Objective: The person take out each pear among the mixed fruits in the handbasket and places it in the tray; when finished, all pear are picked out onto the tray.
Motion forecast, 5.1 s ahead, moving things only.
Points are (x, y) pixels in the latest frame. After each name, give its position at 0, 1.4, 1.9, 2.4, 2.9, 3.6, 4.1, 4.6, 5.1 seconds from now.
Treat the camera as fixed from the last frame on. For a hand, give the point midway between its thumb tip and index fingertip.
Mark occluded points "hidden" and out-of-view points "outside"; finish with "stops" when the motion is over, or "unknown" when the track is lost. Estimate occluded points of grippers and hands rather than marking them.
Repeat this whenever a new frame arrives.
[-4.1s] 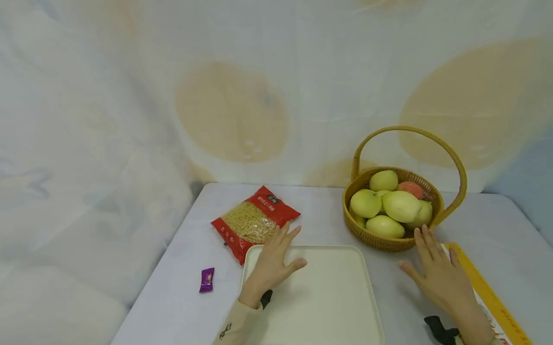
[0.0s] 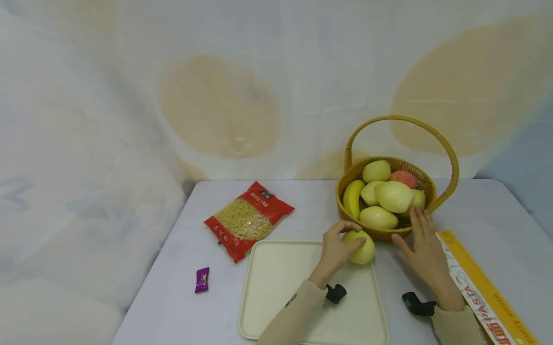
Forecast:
yellow-green pear: (395, 196) (396, 197) (397, 196) (396, 197) (381, 190) (360, 182) (328, 213) (319, 233) (325, 246)
left hand: (364, 234) (395, 184) (402, 187) (401, 189) (387, 183) (364, 177) (331, 208) (325, 228) (331, 232)

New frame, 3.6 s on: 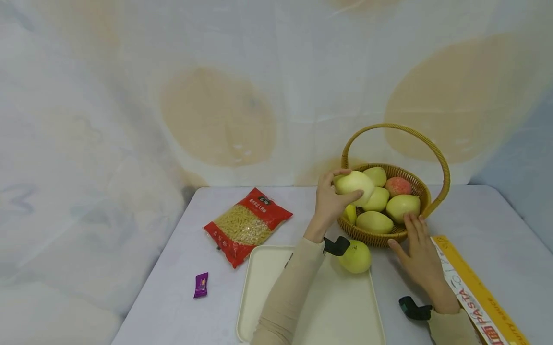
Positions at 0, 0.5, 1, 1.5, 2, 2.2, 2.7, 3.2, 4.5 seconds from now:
yellow-green pear: (355, 188) (325, 217) (316, 238) (323, 250) (323, 251) (323, 251) (324, 254) (324, 255) hidden
left hand: (359, 182) (328, 213) (322, 233) (328, 237) (331, 234) (331, 235) (330, 239) (331, 228) (400, 188)

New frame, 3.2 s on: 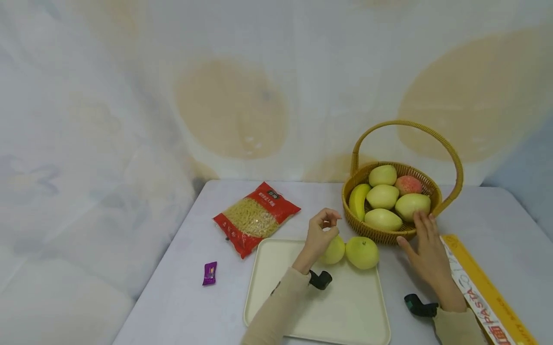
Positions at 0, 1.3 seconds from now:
left hand: (340, 223) (411, 186)

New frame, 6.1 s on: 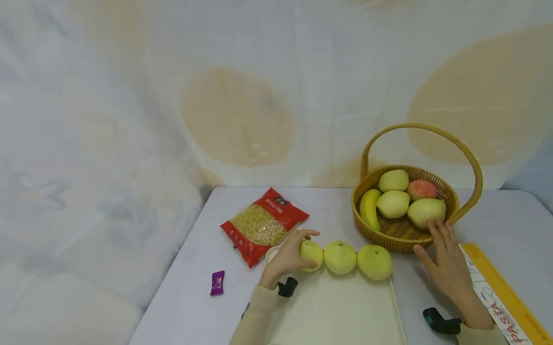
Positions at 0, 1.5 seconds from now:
left hand: (319, 249) (402, 179)

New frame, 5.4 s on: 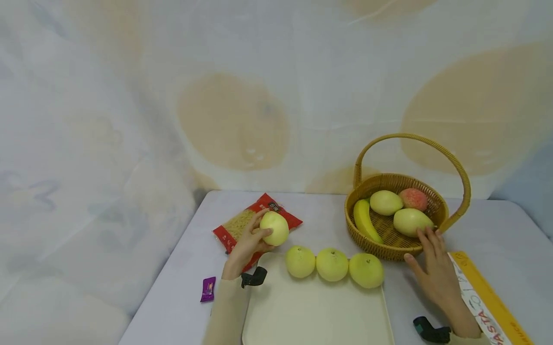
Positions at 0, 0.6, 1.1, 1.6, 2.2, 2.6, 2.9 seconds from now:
yellow-green pear: (274, 228) (271, 249) (270, 259) stops
left hand: (272, 219) (273, 243) (269, 254) (273, 232) (333, 205) (371, 196) (387, 187)

